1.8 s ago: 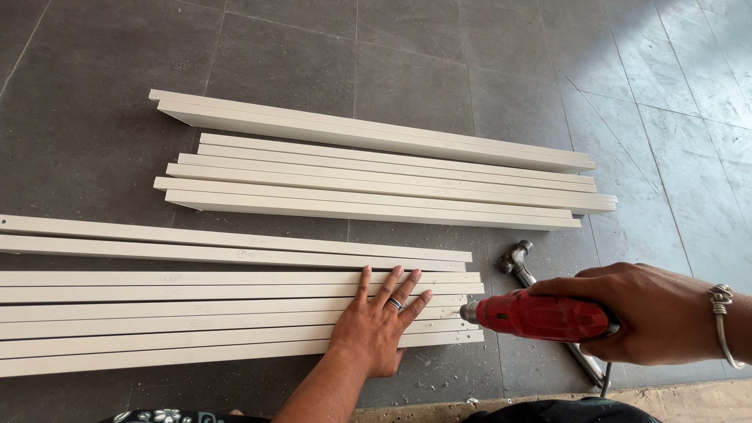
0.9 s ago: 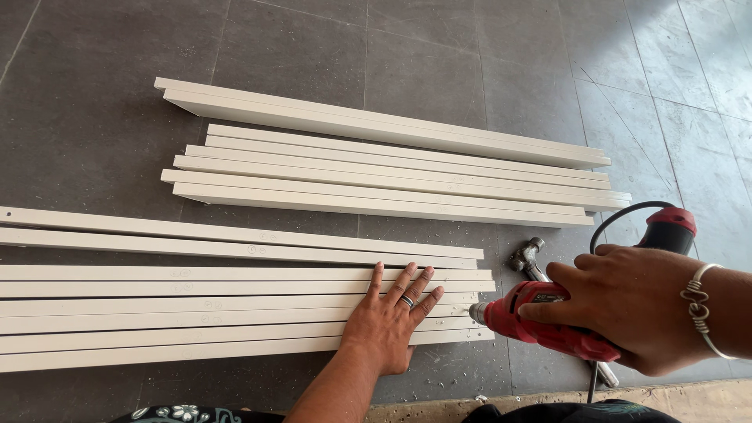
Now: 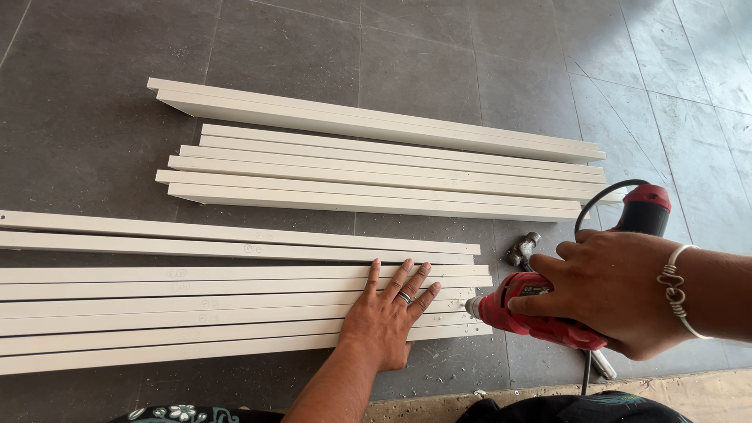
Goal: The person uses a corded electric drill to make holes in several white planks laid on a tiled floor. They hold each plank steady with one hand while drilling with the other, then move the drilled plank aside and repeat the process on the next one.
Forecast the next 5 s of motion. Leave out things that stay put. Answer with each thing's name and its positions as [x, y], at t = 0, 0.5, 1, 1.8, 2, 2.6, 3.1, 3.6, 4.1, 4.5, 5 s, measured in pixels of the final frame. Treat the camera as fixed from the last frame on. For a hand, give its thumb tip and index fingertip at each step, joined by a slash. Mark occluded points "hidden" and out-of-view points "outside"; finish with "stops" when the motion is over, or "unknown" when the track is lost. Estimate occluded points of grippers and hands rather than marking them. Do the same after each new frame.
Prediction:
red corded electric drill: [543, 310] [542, 308] [542, 308] [541, 312] [535, 314] [583, 293] [613, 345] [605, 344] [597, 347] [598, 349] [589, 342]
bunch of three white planks: [239, 331] [239, 331] [239, 331] [239, 331] [239, 331] [239, 331] [242, 335] [247, 357] stops
left hand: [408, 343]/[437, 288] [406, 342]/[437, 287] [404, 340]/[437, 286] [406, 341]/[437, 285] [409, 345]/[437, 285] [407, 343]/[433, 291] [397, 342]/[395, 294] [437, 375]/[410, 306] [460, 373]/[460, 330] [425, 308]/[421, 280] [413, 308]/[404, 287]
right hand: [608, 336]/[520, 308] [598, 328]/[515, 311] [598, 329]/[515, 309] [604, 329]/[509, 309] [600, 334]/[506, 314] [657, 333]/[550, 291] [671, 395]/[586, 330] [657, 398]/[583, 329] [653, 397]/[579, 330] [654, 399]/[580, 336] [652, 395]/[574, 326]

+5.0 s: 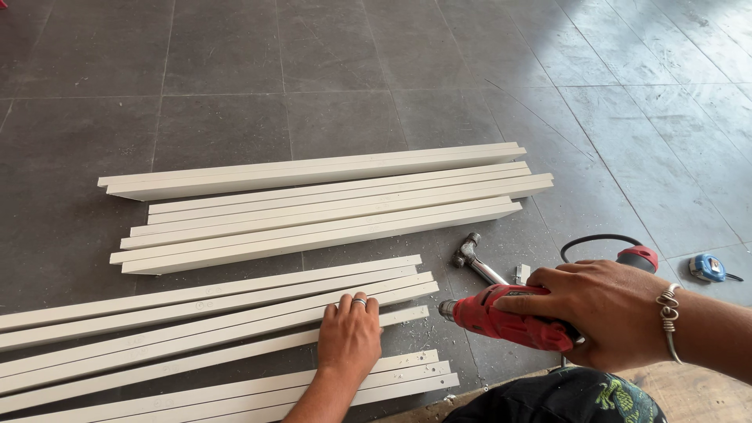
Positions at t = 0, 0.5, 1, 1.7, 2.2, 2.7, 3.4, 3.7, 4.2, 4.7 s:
red corded electric drill: [517, 317] [506, 318] [509, 315] [508, 312] [497, 316] [486, 306] [482, 297] [503, 262] [540, 302] [511, 307]
long white plank: [211, 356] [205, 363] [203, 365] [201, 365] [203, 368] [204, 372] [203, 367] [204, 374] [210, 388] [210, 388]
long white plank: [211, 336] [211, 336] [211, 336] [211, 336] [211, 336] [211, 336] [211, 336] [211, 336] [207, 349] [214, 352]
left hand: [377, 329]/[366, 311] [390, 336]/[387, 317] [392, 336]/[389, 319] [393, 334]/[390, 318] [393, 334]/[388, 332] [391, 332]/[394, 338] [397, 326]/[397, 331] [414, 353]/[390, 350] [360, 318]/[360, 301] [401, 324]/[401, 307]
right hand: [578, 353]/[502, 306] [554, 343]/[487, 298] [556, 343]/[498, 293] [545, 342]/[496, 287] [543, 344]/[477, 299] [539, 328]/[474, 300] [528, 309]/[458, 290] [565, 282]/[495, 241] [595, 332]/[530, 279] [552, 337]/[501, 284]

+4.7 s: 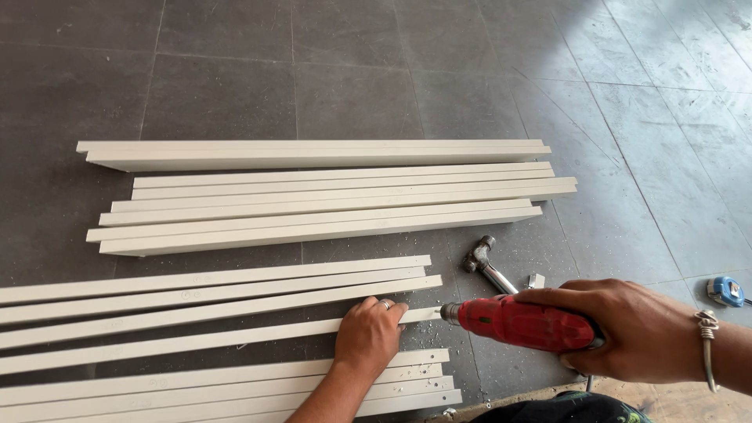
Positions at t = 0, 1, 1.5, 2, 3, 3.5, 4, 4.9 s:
red corded electric drill: [525, 323] [514, 317] [510, 312] [506, 309] [506, 311] [506, 311] [493, 310] [548, 304]
long white plank: [200, 341] [195, 347] [193, 350] [192, 351] [194, 350] [195, 349] [185, 348] [196, 370]
left hand: [400, 323]/[402, 306] [404, 322]/[408, 315] [400, 323]/[412, 314] [404, 323]/[411, 319] [404, 322]/[414, 311] [408, 323]/[413, 315] [407, 324]/[413, 310] [367, 305]/[359, 285]
right hand: [569, 362]/[516, 297] [566, 341]/[492, 296] [564, 338]/[490, 295] [558, 332]/[480, 298] [552, 333]/[480, 303] [558, 333]/[484, 302] [538, 331]/[479, 309] [593, 336]/[532, 281]

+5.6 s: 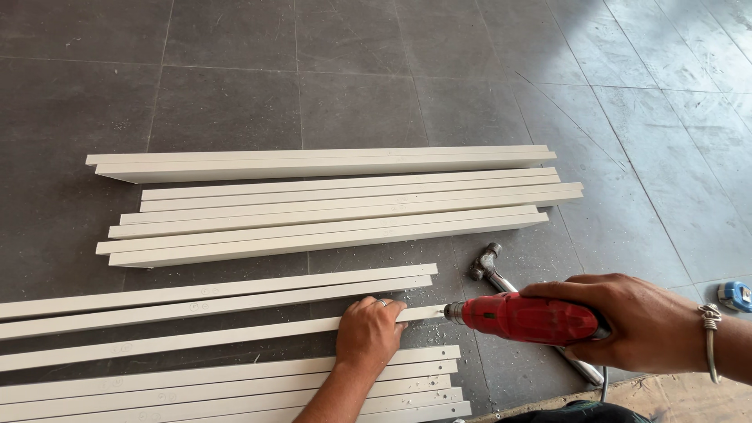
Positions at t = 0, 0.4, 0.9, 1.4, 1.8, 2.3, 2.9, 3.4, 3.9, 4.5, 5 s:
red corded electric drill: [530, 318] [531, 314] [518, 321] [517, 317] [514, 311] [510, 311] [506, 309] [490, 309] [540, 265] [532, 295] [531, 308]
long white plank: [200, 338] [198, 339] [201, 342] [206, 345] [202, 346] [198, 346] [203, 340] [192, 341] [199, 350] [204, 363] [204, 363]
long white plank: [200, 308] [200, 308] [200, 308] [200, 308] [200, 308] [200, 308] [200, 308] [200, 308] [200, 308] [206, 320] [204, 327]
left hand: [403, 327]/[400, 306] [405, 326]/[402, 307] [408, 325]/[405, 310] [411, 329]/[409, 313] [412, 325]/[412, 311] [413, 325]/[412, 309] [413, 322]/[410, 309] [410, 325]/[409, 308] [422, 335]/[399, 331] [386, 309]/[367, 284] [397, 321]/[393, 303]
right hand: [567, 354]/[520, 291] [561, 346]/[541, 296] [551, 360]/[493, 298] [559, 342]/[496, 300] [562, 332]/[493, 296] [560, 330]/[484, 294] [553, 324]/[478, 295] [542, 322]/[469, 302] [592, 301]/[519, 241] [563, 334]/[525, 269] [554, 346]/[524, 284]

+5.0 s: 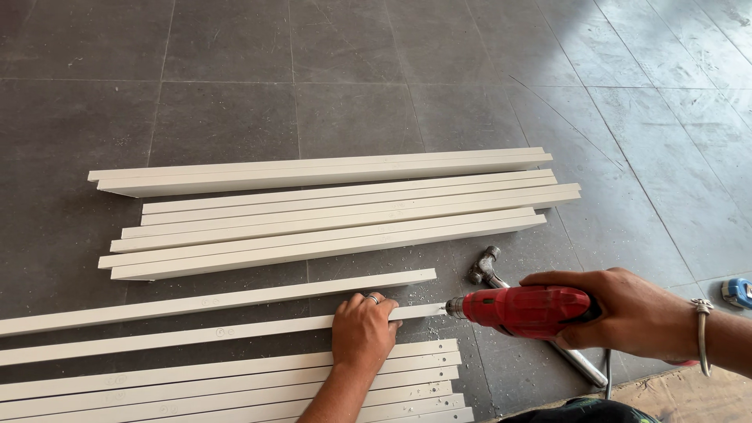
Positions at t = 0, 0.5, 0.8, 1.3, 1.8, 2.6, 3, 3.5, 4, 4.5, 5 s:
red corded electric drill: [526, 309] [518, 313] [509, 310] [508, 307] [504, 304] [492, 300] [523, 254] [535, 297] [513, 297] [510, 296] [495, 291]
long white plank: [206, 335] [201, 335] [206, 338] [204, 340] [202, 341] [202, 338] [204, 350] [195, 359] stops
long white plank: [206, 302] [206, 302] [206, 302] [206, 302] [206, 302] [206, 302] [206, 302] [209, 311] [206, 317] stops
left hand: [397, 326]/[392, 308] [401, 326]/[395, 309] [406, 329]/[401, 312] [409, 331]/[405, 313] [408, 327]/[404, 311] [407, 326]/[402, 309] [412, 335]/[387, 327] [373, 308]/[367, 293] [379, 316]/[377, 301] [383, 316]/[382, 302] [393, 320]/[391, 304]
right hand: [550, 346]/[519, 285] [554, 343]/[497, 288] [556, 325]/[488, 294] [564, 324]/[483, 297] [550, 322]/[481, 296] [538, 311]/[475, 292] [564, 285]/[506, 231] [564, 334]/[530, 272] [535, 332]/[508, 275] [539, 327]/[503, 274] [538, 307]/[476, 282]

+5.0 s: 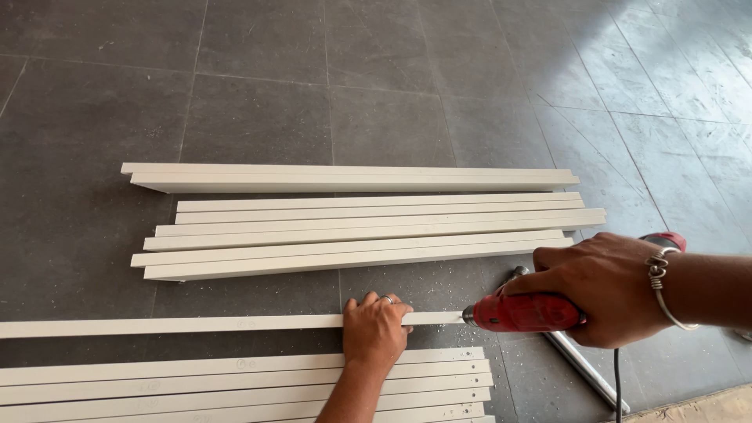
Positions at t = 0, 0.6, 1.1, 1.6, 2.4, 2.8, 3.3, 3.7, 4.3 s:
red corded electric drill: [526, 311] [527, 313] [526, 314] [524, 316] [581, 335] [597, 341] [594, 338] [604, 337] [631, 364]
long white plank: [229, 323] [228, 324] [228, 324] [235, 322] [243, 314] [215, 332] [210, 318] stops
left hand: [408, 329]/[406, 313] [408, 327]/[407, 314] [408, 328]/[406, 312] [405, 325]/[404, 311] [411, 321]/[395, 296] outside/[370, 315] [327, 418]/[358, 307] [357, 335]/[330, 288] [332, 321]/[326, 294]

